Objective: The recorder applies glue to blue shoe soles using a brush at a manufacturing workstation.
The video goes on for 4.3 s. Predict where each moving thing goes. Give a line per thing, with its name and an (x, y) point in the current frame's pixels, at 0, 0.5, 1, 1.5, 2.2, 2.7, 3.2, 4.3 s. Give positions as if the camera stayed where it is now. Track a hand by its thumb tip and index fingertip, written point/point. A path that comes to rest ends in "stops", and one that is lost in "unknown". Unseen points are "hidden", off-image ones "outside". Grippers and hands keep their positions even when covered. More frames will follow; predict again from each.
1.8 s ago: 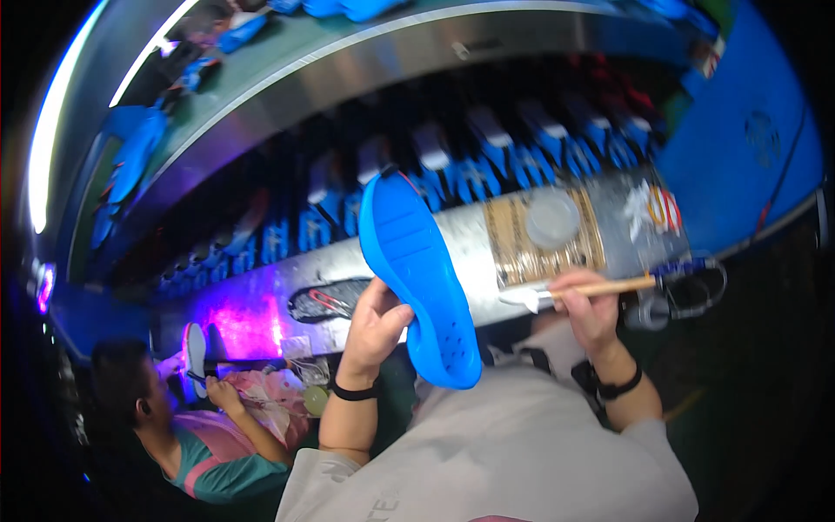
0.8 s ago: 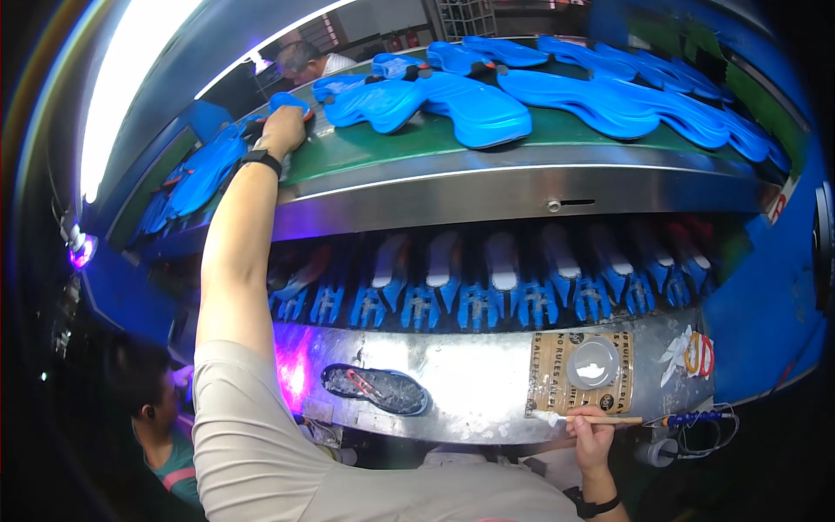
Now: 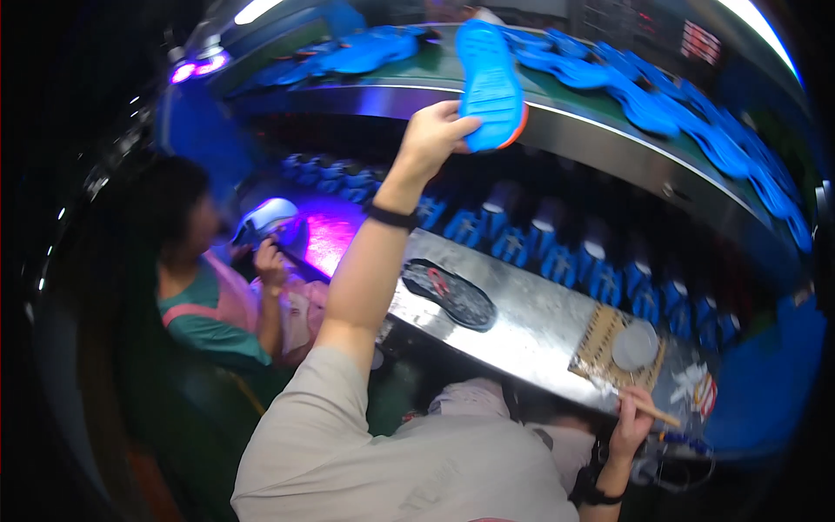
wooden-handled glue brush: (639, 406) (665, 352) (661, 365) (611, 363) (593, 392) (603, 388) (600, 408) (613, 402)
blue shoe sole: (489, 86) (516, 330) (520, 319) (534, 340) (530, 334) (536, 324) (532, 320) (515, 19)
left hand: (475, 122)/(475, 115) (495, 333)/(527, 337) (509, 364)/(526, 331) (524, 393)/(539, 345) (515, 386)/(534, 343) (519, 393)/(537, 336) (519, 397)/(532, 332) (483, 25)/(508, 47)
right hand: (627, 394)/(625, 388) (652, 348)/(652, 350) (644, 356)/(642, 351) (591, 354)/(591, 347) (573, 384)/(570, 382) (583, 379)/(582, 372) (573, 400)/(573, 395) (597, 394)/(593, 388)

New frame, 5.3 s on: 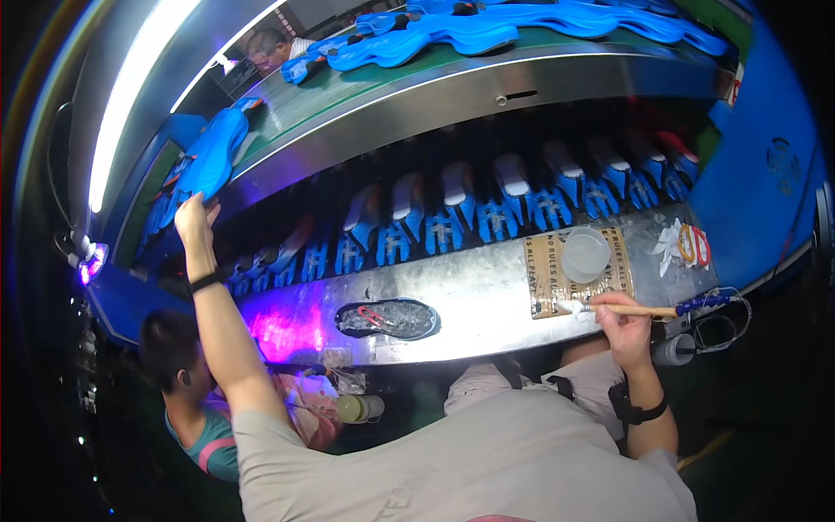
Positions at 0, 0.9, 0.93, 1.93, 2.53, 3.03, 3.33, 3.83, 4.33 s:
wooden-handled glue brush: (620, 309) (629, 243) (631, 244) (567, 296) (565, 328) (568, 341) (596, 316) (607, 307) (609, 306)
blue shoe sole: (211, 157) (475, 363) (473, 363) (484, 351) (476, 339) (469, 333) (451, 312) (311, 81) (311, 81)
left hand: (199, 192)/(202, 192) (449, 388)/(495, 355) (451, 389)/(493, 355) (462, 379)/(486, 345) (458, 372)/(476, 333) (452, 360)/(470, 325) (433, 340)/(448, 305) (257, 97)/(252, 96) (250, 117)/(251, 112)
right hand: (598, 310)/(595, 305) (603, 248)/(606, 248) (606, 248)/(607, 247) (541, 299)/(537, 293) (535, 339)/(531, 336) (536, 354)/(532, 350) (576, 320)/(565, 316) (593, 306)/(584, 301) (597, 303)/(592, 301)

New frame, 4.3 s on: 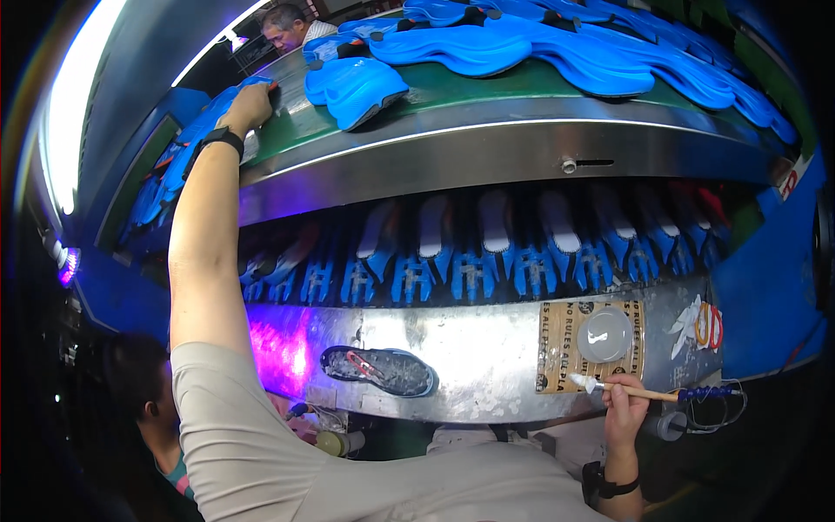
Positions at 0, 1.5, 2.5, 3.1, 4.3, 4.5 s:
wooden-handled glue brush: (626, 390) (638, 339) (578, 400) (566, 440) (577, 449) (570, 450)
blue shoe sole: (248, 94) (470, 392) (483, 401) (472, 386) (467, 375) (461, 370)
left hand: (264, 102)/(266, 96) (433, 409)/(479, 396) (473, 477)/(489, 392) (463, 464)/(470, 379) (477, 470)/(468, 372) (466, 463)/(454, 373)
right hand: (616, 386)/(610, 381) (623, 344)/(623, 343) (551, 397)/(549, 391) (535, 443)/(532, 438) (539, 452)/(540, 450) (536, 454)/(536, 451)

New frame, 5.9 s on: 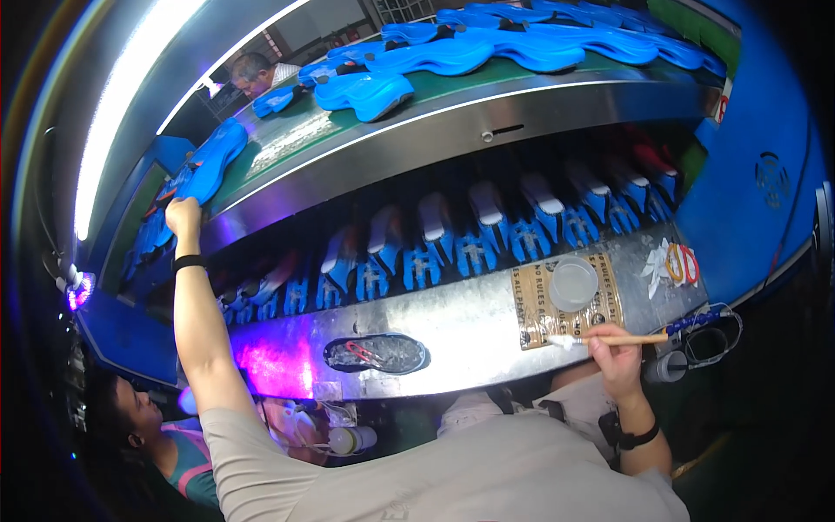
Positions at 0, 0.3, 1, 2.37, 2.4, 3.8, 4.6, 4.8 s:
wooden-handled glue brush: (613, 339) (624, 293) (618, 277) (554, 365) (553, 366) (590, 352) (601, 293) (597, 275)
blue shoe sole: (211, 163) (218, 174) (463, 395) (465, 366) (464, 368) (299, 115) stops
blue shoe sole: hidden hidden hidden hidden hidden (192, 178) (207, 266) (357, 360)
left hand: (189, 199)/(185, 198) (169, 219)/(171, 208) (440, 410)/(486, 376) (451, 400)/(470, 364) (451, 399)/(470, 364) (202, 183)/(189, 186) (144, 306)/(147, 292) (269, 307)/(276, 294)
right hand: (593, 340)/(587, 337) (602, 294)/(601, 291) (598, 278)/(597, 274) (526, 374)/(522, 371) (526, 375)/(522, 373) (569, 356)/(562, 353) (581, 295)/(580, 294) (581, 282)/(583, 282)

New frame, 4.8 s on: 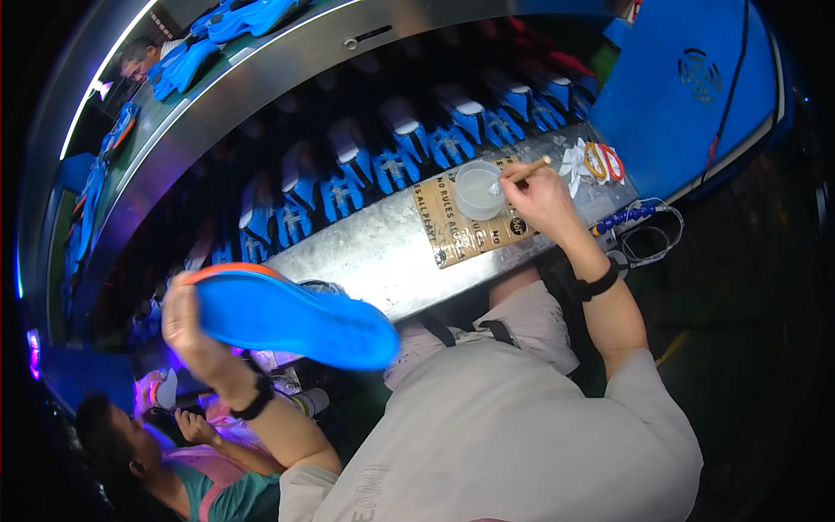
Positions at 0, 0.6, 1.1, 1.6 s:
wooden-handled glue brush: (522, 175) (526, 193) (475, 242) (473, 262)
blue shoe sole: (290, 317) (393, 313) (403, 318) (387, 310)
left hand: (185, 291)/(189, 274) (382, 333)/(393, 299) (389, 341)/(401, 304) (378, 338)/(388, 299)
right hand: (506, 183)/(507, 183) (500, 194)/(498, 190) (445, 255)/(440, 252) (443, 278)/(438, 274)

